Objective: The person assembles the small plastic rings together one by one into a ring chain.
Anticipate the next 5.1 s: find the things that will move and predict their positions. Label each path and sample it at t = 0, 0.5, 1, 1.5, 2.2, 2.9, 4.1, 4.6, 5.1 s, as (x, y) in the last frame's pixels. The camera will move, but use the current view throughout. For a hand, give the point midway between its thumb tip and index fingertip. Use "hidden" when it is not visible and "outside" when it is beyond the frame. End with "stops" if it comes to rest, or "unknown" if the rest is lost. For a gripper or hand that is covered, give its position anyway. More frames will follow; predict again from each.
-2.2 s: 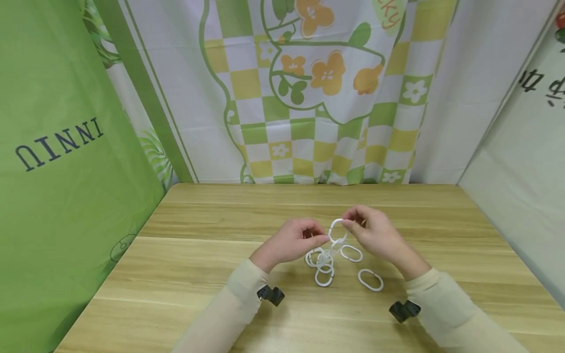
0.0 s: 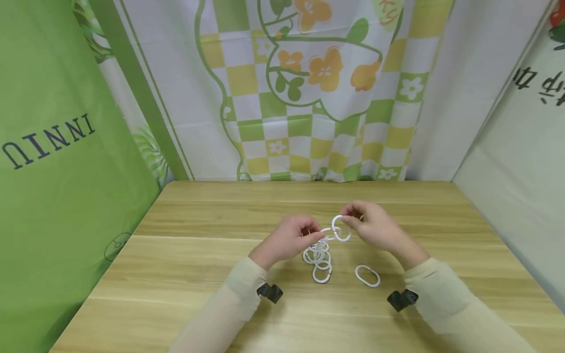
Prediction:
white plastic ring chain: (319, 255) (322, 256) (322, 256) (322, 252) (322, 253) (323, 256) (332, 256) (342, 252) (348, 246)
white oval plastic ring: (341, 227) (339, 229) (332, 222) (331, 222) (332, 233) (335, 240) hidden (387, 228) (414, 229)
white oval plastic ring: (367, 276) (367, 276) (367, 276) (367, 276) (370, 282) (359, 261) (358, 235) (401, 216) (430, 219)
left hand: (326, 236) (330, 240) (329, 235) (326, 231) (326, 234) (330, 237) (336, 253) (318, 278) (273, 254)
right hand: (345, 218) (344, 219) (344, 217) (371, 259) (375, 272) (360, 248) (363, 225) (408, 207) (436, 207)

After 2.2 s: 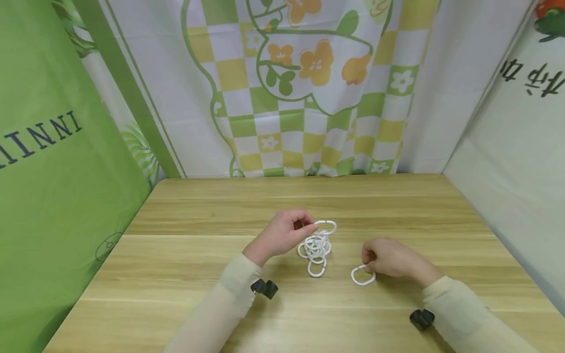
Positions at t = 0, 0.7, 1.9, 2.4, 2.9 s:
white plastic ring chain: (316, 248) (316, 250) (325, 250) (336, 246) (341, 240)
white oval plastic ring: (325, 227) (328, 234) hidden (377, 221) (403, 221)
white oval plastic ring: (363, 275) (352, 254) (350, 229) (393, 209) (420, 212)
left hand: (320, 229) (323, 232) (330, 248) (312, 272) (268, 250)
right hand: (368, 265) (353, 242) (356, 219) (399, 200) (427, 200)

